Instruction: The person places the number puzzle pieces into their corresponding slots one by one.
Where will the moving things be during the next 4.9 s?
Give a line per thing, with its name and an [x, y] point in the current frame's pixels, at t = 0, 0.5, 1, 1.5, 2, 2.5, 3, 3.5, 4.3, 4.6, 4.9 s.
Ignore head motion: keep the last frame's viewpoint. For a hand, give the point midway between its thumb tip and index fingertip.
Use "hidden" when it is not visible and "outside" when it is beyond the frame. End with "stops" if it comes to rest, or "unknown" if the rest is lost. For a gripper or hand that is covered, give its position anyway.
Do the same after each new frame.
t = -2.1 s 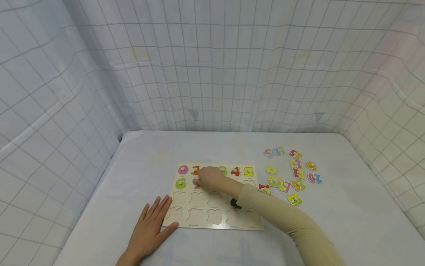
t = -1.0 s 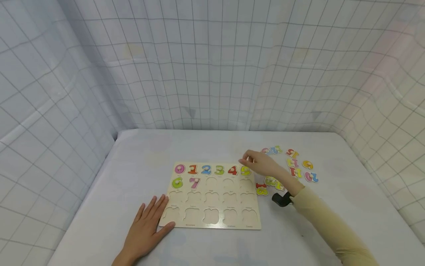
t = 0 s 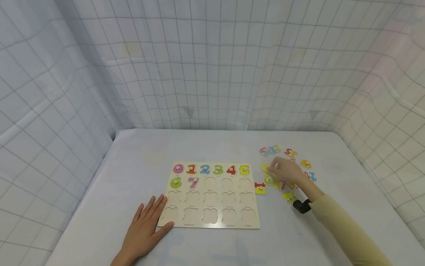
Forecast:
yellow number 8 puzzle piece: [266, 168] [266, 167] [252, 165] [218, 178] [210, 183] stops
right hand: [262, 169] [261, 169] [245, 167] [212, 178] [205, 183] [203, 183] [203, 183] [205, 182] [287, 157] [296, 162] [298, 164]

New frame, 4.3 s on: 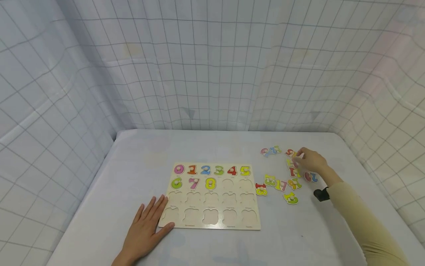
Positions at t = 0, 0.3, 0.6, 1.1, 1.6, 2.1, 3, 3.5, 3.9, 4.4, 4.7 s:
orange number 9 puzzle piece: [307, 165] [307, 165] [306, 164] [307, 163] [268, 167] [233, 180] [227, 184] stops
right hand: [287, 158] [297, 163] [299, 164] [300, 163] [260, 166] [226, 180] [220, 185] [220, 185] [220, 185] [221, 186] [230, 177]

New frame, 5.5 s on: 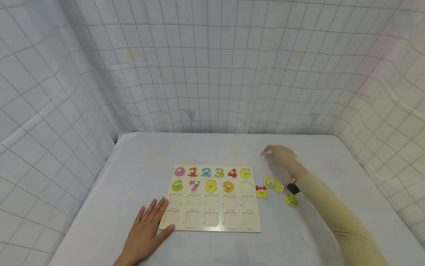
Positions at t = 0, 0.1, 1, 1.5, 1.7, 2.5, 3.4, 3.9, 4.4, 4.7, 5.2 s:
blue and pink number 10 puzzle piece: [266, 154] [266, 154] [264, 156] [252, 177] [249, 181] [245, 186] stops
yellow and red number 11 puzzle piece: [295, 174] [295, 174] [295, 174] [295, 174] [295, 174] [295, 174] [295, 174] [295, 174] [295, 173] [294, 172] [269, 176]
right hand: [257, 154] [258, 153] [257, 157] [247, 177] [244, 182] [240, 187] [253, 177] [288, 174] [288, 174] [288, 173] [263, 175]

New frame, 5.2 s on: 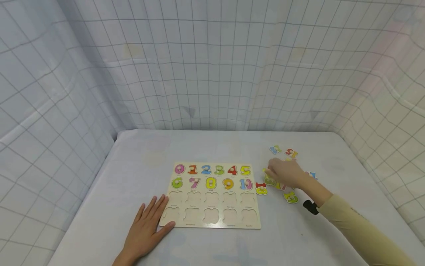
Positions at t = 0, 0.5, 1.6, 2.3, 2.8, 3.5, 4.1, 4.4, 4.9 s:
yellow and red number 11 puzzle piece: [269, 174] [222, 183] [173, 196] stops
right hand: [263, 173] [215, 183] [168, 197] [167, 198] [168, 199] [205, 186] [262, 165] [286, 159] [305, 162]

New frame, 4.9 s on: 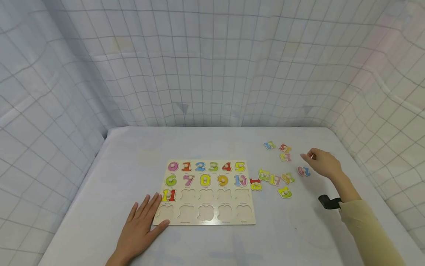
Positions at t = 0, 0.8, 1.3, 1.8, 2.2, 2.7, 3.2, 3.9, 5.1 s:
green and blue number 12 puzzle piece: [270, 145] [270, 145] [268, 146] [260, 145] [231, 157] [197, 187] [186, 196] stops
right hand: [297, 158] [273, 149] [266, 147] [255, 146] [225, 160] [193, 186] [183, 195] [182, 195] [209, 187]

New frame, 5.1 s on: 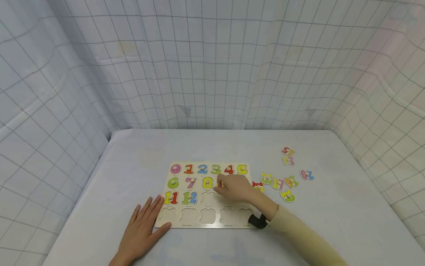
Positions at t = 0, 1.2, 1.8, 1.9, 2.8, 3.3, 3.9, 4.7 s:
yellow and green number 13 puzzle piece: [267, 179] [266, 178] [229, 181] [222, 187] [206, 198] stops
right hand: [211, 190] [262, 177] [224, 183] [218, 186] [202, 197] [202, 197] [222, 177] [280, 158]

